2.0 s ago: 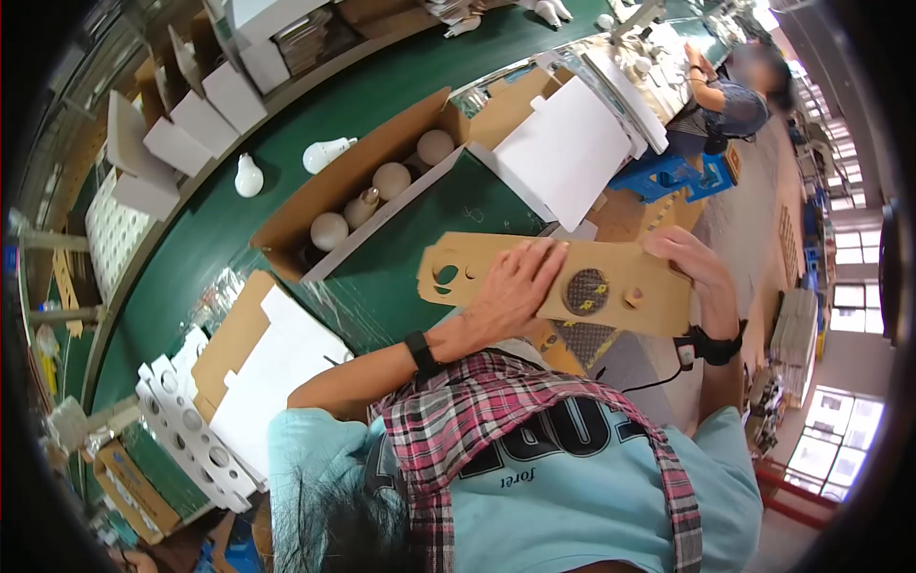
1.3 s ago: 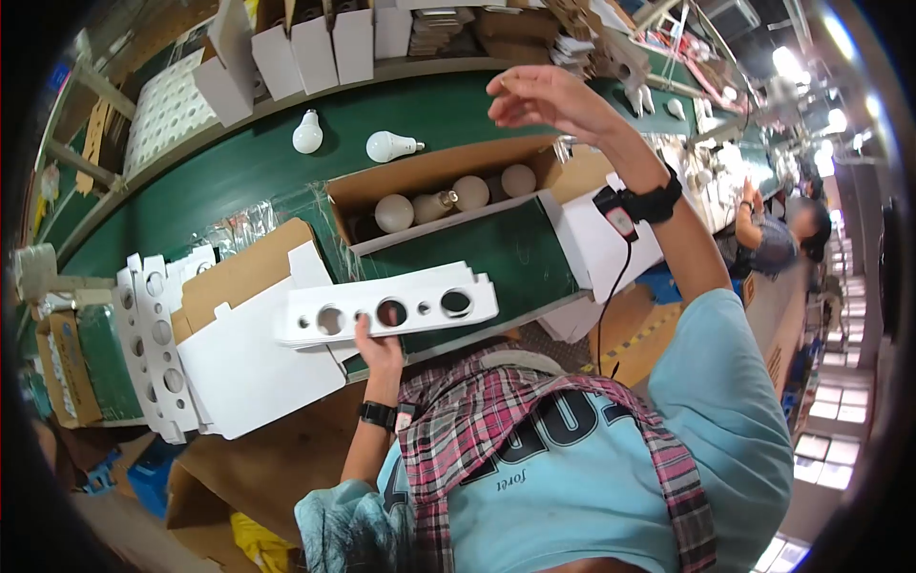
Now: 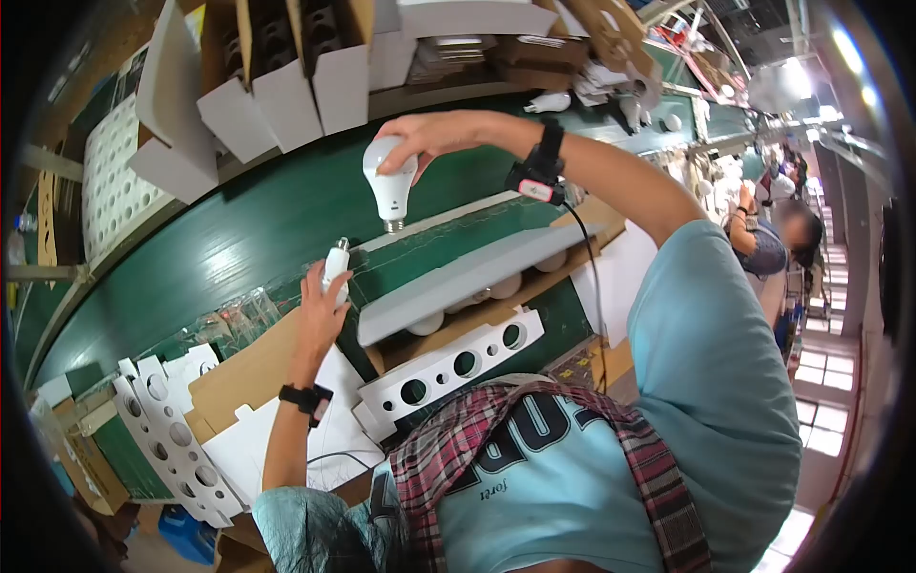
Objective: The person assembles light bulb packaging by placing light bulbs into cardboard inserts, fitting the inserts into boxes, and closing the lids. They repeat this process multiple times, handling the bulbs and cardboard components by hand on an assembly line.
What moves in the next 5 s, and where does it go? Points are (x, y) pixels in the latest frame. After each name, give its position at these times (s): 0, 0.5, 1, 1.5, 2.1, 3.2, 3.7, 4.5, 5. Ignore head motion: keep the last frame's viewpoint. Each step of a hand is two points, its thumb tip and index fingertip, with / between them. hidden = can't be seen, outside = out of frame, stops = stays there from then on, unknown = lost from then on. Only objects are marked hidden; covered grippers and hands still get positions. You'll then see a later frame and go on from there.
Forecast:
perforated white cardboard insert: hidden hidden (461, 370) (525, 373) (632, 327) (457, 144) (591, 319) (544, 339) (549, 361)
white LED light bulb: (389, 178) (555, 273) (545, 349) (541, 373) (524, 367) (409, 367) (474, 414) (452, 378) (441, 372)
white LED light bulb: (548, 102) (548, 102) (548, 102) (548, 102) (548, 102) (520, 120) (613, 317) (573, 323) (599, 338)
left hand: (343, 305)/(347, 272) (388, 408)/(376, 381) (408, 432)/(406, 404) (531, 482)/(512, 412) (572, 453)/(548, 413) (408, 369)/(372, 362) (516, 436)/(515, 428) (497, 395)/(497, 387) (486, 404)/(485, 395)
right hand: (383, 171)/(376, 160) (627, 298)/(566, 283) (615, 367)/(577, 367) (638, 409)/(591, 410) (621, 365)/(573, 401) (522, 133)/(512, 114) (592, 323)/(607, 291) (572, 342)/(574, 329) (598, 338)/(599, 326)

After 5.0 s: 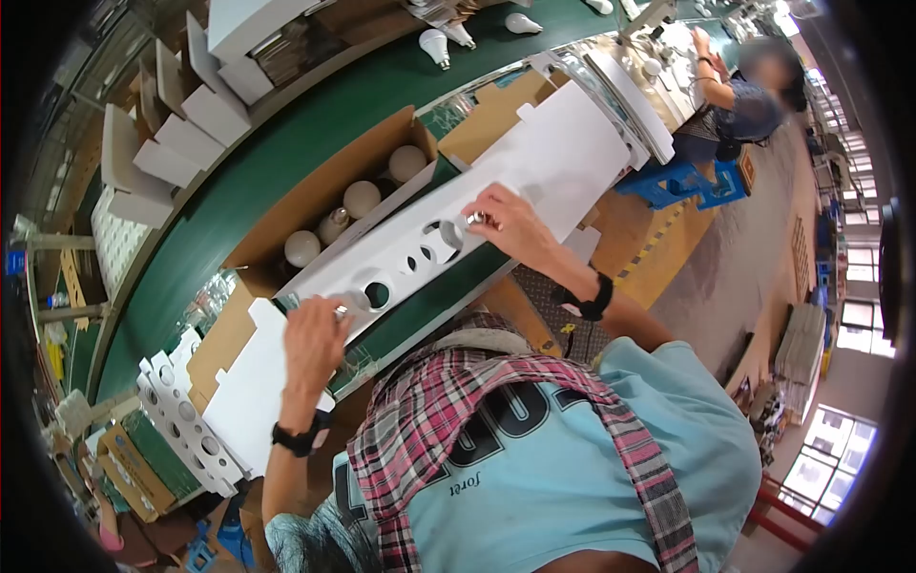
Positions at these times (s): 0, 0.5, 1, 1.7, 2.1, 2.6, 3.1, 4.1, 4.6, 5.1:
perforated white cardboard insert: (405, 264) (325, 205) (329, 212) (334, 213) (339, 217) (343, 221) (344, 219) (203, 213) (197, 244) (152, 271)
long white and brown cardboard box: (341, 208) (341, 208) (341, 208) (341, 208) (341, 208) (341, 208) (340, 214) (198, 207) (197, 239) (156, 264)
long white and brown cardboard box: (258, 20) (258, 20) (258, 20) (258, 20) (258, 20) (258, 20) (258, 20) (258, 20) (261, 7) (236, 22)
white LED light bulb: (345, 308) (264, 269) (272, 273) (271, 275) (270, 276) hidden hidden (158, 257) (156, 284) (124, 281)
white LED light bulb: (465, 226) (377, 177) (367, 184) (374, 189) (381, 186) (380, 192) (387, 187) (228, 179) (220, 219) (166, 250)
left hand: (348, 319)/(336, 307) (259, 269)/(253, 258) (275, 276)/(270, 267) (269, 276)/(270, 263) (272, 273)/(273, 264) (283, 270)/(287, 260) (287, 283)/(281, 270) (171, 285)/(170, 278) (158, 302)/(157, 298) (143, 250)/(135, 226)
right hand: (472, 229)/(470, 215) (375, 173)/(374, 162) (367, 181)/(372, 173) (372, 183)/(368, 175) (384, 191)/(381, 183) (384, 197)/(382, 188) (417, 184)/(416, 171) (260, 156)/(259, 156) outside (365, 35)/(367, 22)

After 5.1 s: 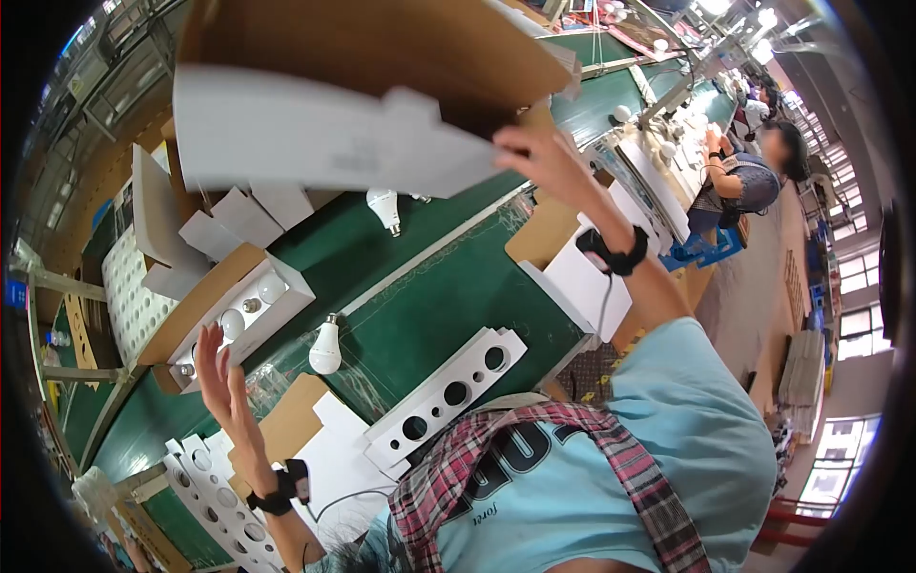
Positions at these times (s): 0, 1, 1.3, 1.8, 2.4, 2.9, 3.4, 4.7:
long white and brown cardboard box: (358, 107) (409, 319) (417, 309) (417, 313) (422, 323) (419, 317) (428, 314) (428, 314)
white LED light bulb: (517, 207) (517, 207) (517, 207) (339, 188) (392, 341) (371, 344) (371, 345) (466, 284)
white LED light bulb: (384, 208) (384, 208) (384, 208) (384, 208) (384, 208) (384, 208) (384, 208) (387, 336)
left hand: (233, 364)/(208, 327) (284, 383)/(281, 358) (321, 370)/(321, 357) (320, 370)/(322, 358) (324, 365)/(326, 354) (322, 366)/(323, 355) (290, 309)/(285, 305) (414, 364)/(419, 337)
right hand: (499, 160)/(497, 144) (487, 147)/(477, 152) (366, 181)/(377, 179) (367, 185)/(369, 191) (418, 343)/(411, 322) (384, 357)/(390, 322) (386, 360)/(373, 315) (463, 288)/(469, 274)

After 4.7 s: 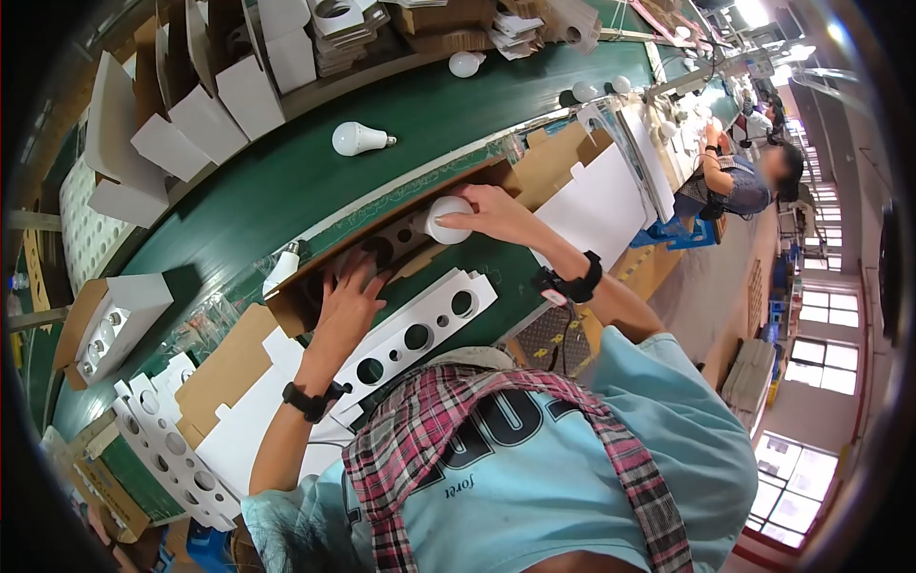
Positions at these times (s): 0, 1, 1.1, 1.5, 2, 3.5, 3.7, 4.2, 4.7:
white LED light bulb: (449, 219) (417, 228) stops
white LED light bulb: (359, 139) (320, 152) (321, 155) (303, 129) (511, 205) (478, 201) stops
white LED light bulb: (465, 63) (465, 63) (465, 63) (465, 63) (465, 63) (465, 63) (379, 98) (440, 72) (426, 270)
left hand: (378, 304)/(387, 274) (367, 305)/(385, 277) (368, 308)/(387, 278) (367, 306)/(387, 279) (373, 290)/(383, 276) (369, 309)/(382, 284) (370, 304)/(383, 279) (379, 301)/(384, 275) (353, 317)/(359, 292)
right hand: (445, 223)/(452, 208) (316, 160)/(323, 130) (317, 172)/(314, 137) (311, 142)/(306, 114) (537, 234)/(511, 175) (394, 101)/(379, 80) (397, 109)/(389, 91) (471, 98)/(457, 65) (486, 272)/(451, 266)

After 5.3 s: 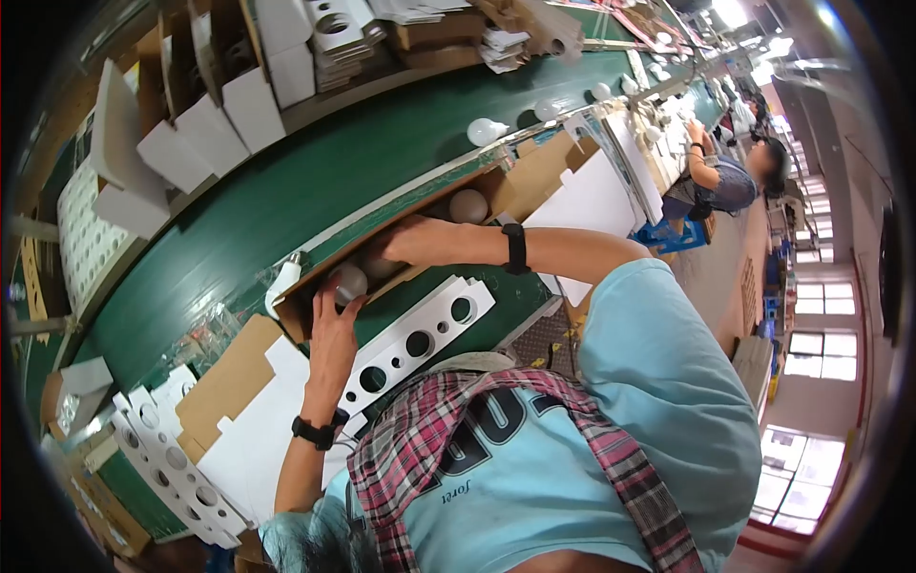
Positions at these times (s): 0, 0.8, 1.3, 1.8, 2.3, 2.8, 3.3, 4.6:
perforated white cardboard insert: hidden (415, 344) (433, 290) (529, 220) (563, 226) (429, 129) (415, 87) (521, 292)
white LED light bulb: (485, 132) (471, 136) (618, 202) (575, 341) (549, 339) (493, 288) (473, 283) (486, 412)
white LED light bulb: (548, 109) (548, 109) (548, 109) (548, 109) (548, 109) (548, 109) (489, 125) (579, 317)
left hand: (346, 316)/(361, 296) (366, 421)/(357, 374) (384, 457)/(371, 428) (523, 390)/(498, 310) (548, 392)/(507, 332) (434, 290)/(424, 280) (423, 276)/(402, 278) (472, 400)/(449, 398)
right hand: (398, 255)/(392, 251) (475, 150)/(466, 124) (635, 230)/(626, 181) (612, 358)/(564, 309) (577, 318)/(522, 319) (538, 126)/(508, 147) (483, 108)/(476, 118) (583, 298)/(548, 284)

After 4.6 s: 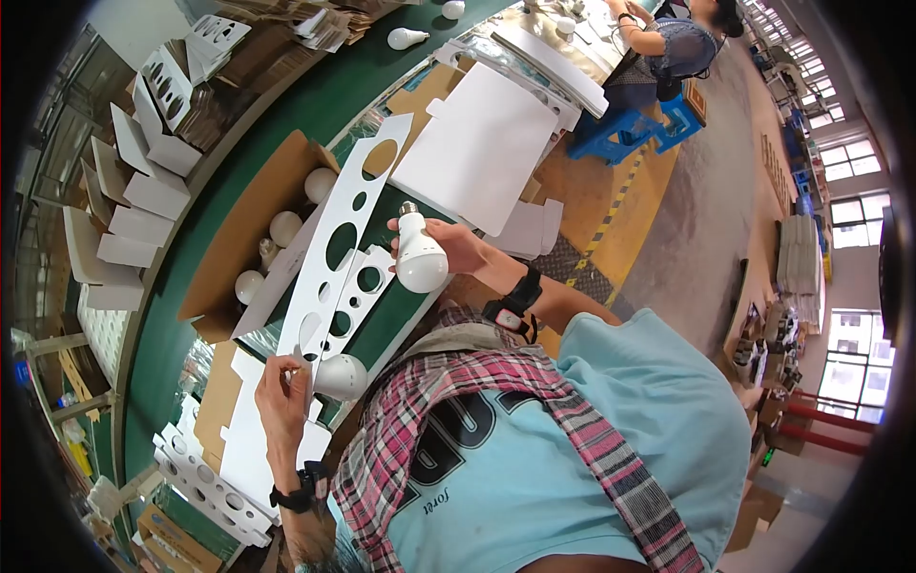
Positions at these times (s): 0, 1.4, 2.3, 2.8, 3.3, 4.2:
perforated white cardboard insert: (339, 248) (389, 279) (245, 254) (245, 259) (253, 251) (267, 257)
white LED light bulb: (334, 377) (355, 346) (220, 314) stops
white LED light bulb: (418, 252) (418, 242) (275, 215) (272, 224) (280, 218) (295, 222)
left hand: (302, 366)/(295, 367) (361, 346)/(351, 341) (216, 315)/(208, 312) (220, 323)/(216, 319) (227, 314)/(221, 307) (248, 268)/(231, 246)
right hand: (429, 228)/(389, 228) (415, 246)/(409, 235) (275, 215)/(272, 203) (270, 214)/(270, 208) (281, 209)/(280, 207) (300, 227)/(292, 220)

